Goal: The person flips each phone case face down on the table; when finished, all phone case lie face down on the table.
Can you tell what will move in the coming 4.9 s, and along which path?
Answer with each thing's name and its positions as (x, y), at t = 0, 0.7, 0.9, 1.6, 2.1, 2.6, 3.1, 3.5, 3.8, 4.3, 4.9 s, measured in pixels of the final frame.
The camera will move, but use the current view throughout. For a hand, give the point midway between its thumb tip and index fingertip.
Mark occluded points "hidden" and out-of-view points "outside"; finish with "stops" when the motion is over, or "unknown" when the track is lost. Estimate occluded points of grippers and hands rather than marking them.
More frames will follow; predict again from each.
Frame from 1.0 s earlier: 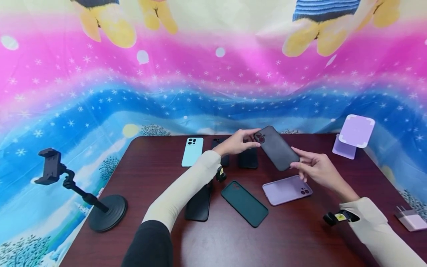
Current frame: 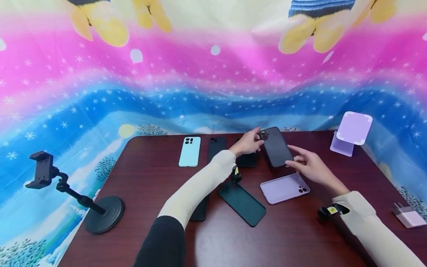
black phone case: (277, 147) (278, 148) (278, 148) (269, 159) stops
lavender phone case: (285, 188) (285, 188) (285, 188) (285, 188) (285, 189) (284, 188) (285, 173) (274, 163) (263, 160) (257, 159) (261, 156)
left hand: (266, 133) (273, 146) (275, 151) (276, 171) (268, 192) (265, 193) (271, 187) (267, 181) (258, 182) (252, 182) (254, 180)
right hand: (290, 154) (288, 157) (287, 157) (299, 168) (306, 192) (308, 192) (303, 166) (289, 148) (274, 142) (264, 138) (257, 138)

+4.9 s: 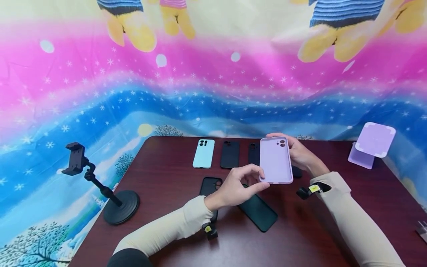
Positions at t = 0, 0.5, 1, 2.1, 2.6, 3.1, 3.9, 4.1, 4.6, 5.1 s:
lavender phone case: (276, 160) (271, 157) (271, 164) (318, 161) (321, 162) (320, 163) (319, 161) (320, 162) (313, 162) (313, 162)
left hand: (268, 183) (272, 176) (268, 170) (319, 176) (321, 180) (321, 182) (320, 180) (320, 182) (307, 179) (246, 182)
right hand: (272, 143) (276, 144) (284, 142) (326, 144) (327, 147) (324, 149) (325, 150) (326, 149) (300, 142) (260, 155)

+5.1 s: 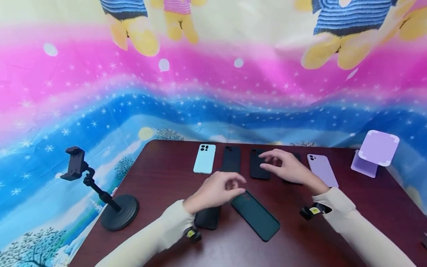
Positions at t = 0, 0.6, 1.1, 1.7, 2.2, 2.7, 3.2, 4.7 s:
black phone case: (207, 217) (207, 217) (207, 217) (205, 211) (207, 195) (228, 165) (239, 167) (235, 165)
left hand: (248, 189) (202, 226) (200, 230) (200, 235) (206, 220) (229, 184) (238, 185) (232, 172)
right hand: (263, 161) (230, 185) (224, 188) (221, 195) (226, 177) (249, 144) (255, 145) (242, 143)

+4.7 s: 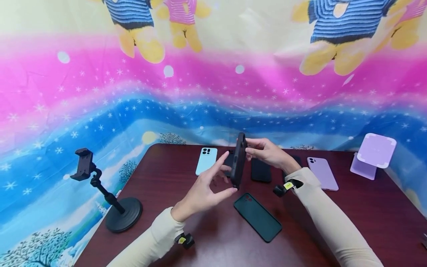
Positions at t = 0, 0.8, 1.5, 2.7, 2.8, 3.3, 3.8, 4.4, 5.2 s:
black phone case: (238, 161) (222, 180) (215, 203) (218, 209) stops
dark green phone case: (258, 217) (258, 217) (258, 217) (258, 217) (258, 217) (258, 223) (259, 189) (265, 163) (274, 165)
left hand: (234, 172) (222, 187) (214, 214) (270, 241) (275, 249) (263, 254) (251, 212) (263, 181) (265, 187)
right hand: (244, 145) (233, 160) (223, 186) (253, 190) (251, 193) (256, 199) (264, 165) (271, 141) (270, 143)

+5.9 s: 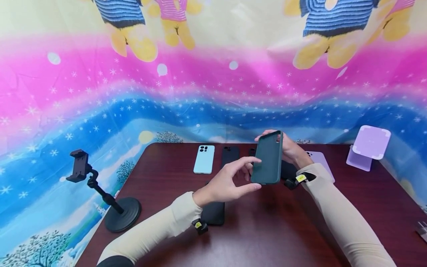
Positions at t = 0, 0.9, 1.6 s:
dark green phone case: (268, 158) (255, 157) (270, 188)
left hand: (262, 175) (253, 163) (267, 195)
right hand: (269, 137) (266, 135) (276, 167)

